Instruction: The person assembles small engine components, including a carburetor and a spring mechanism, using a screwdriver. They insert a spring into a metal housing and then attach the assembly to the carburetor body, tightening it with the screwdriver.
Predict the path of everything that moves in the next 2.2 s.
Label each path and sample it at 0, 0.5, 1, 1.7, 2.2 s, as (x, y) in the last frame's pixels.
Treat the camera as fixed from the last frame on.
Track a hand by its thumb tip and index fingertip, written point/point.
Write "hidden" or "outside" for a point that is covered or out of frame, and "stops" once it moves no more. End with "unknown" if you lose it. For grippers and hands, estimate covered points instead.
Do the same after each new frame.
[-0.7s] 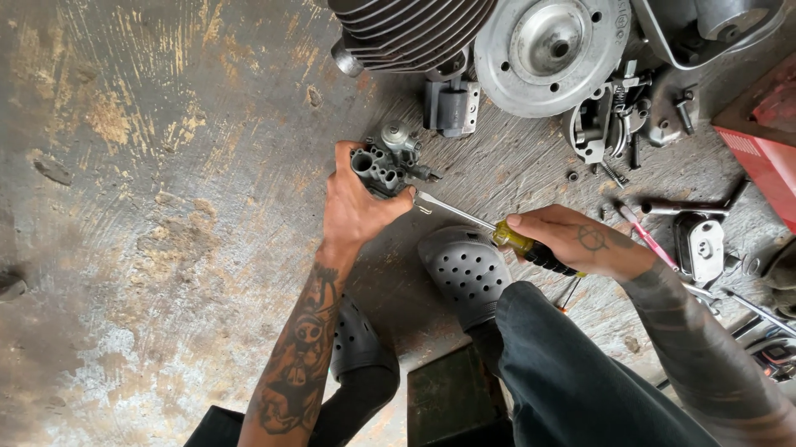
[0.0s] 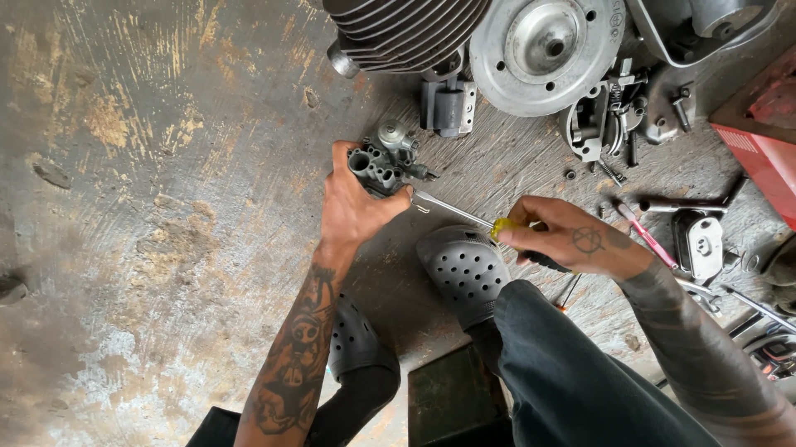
right hand: (503, 233)/(511, 233) (510, 224)/(516, 230) (519, 242)/(533, 228) (513, 242)/(524, 230) (513, 239)/(525, 229)

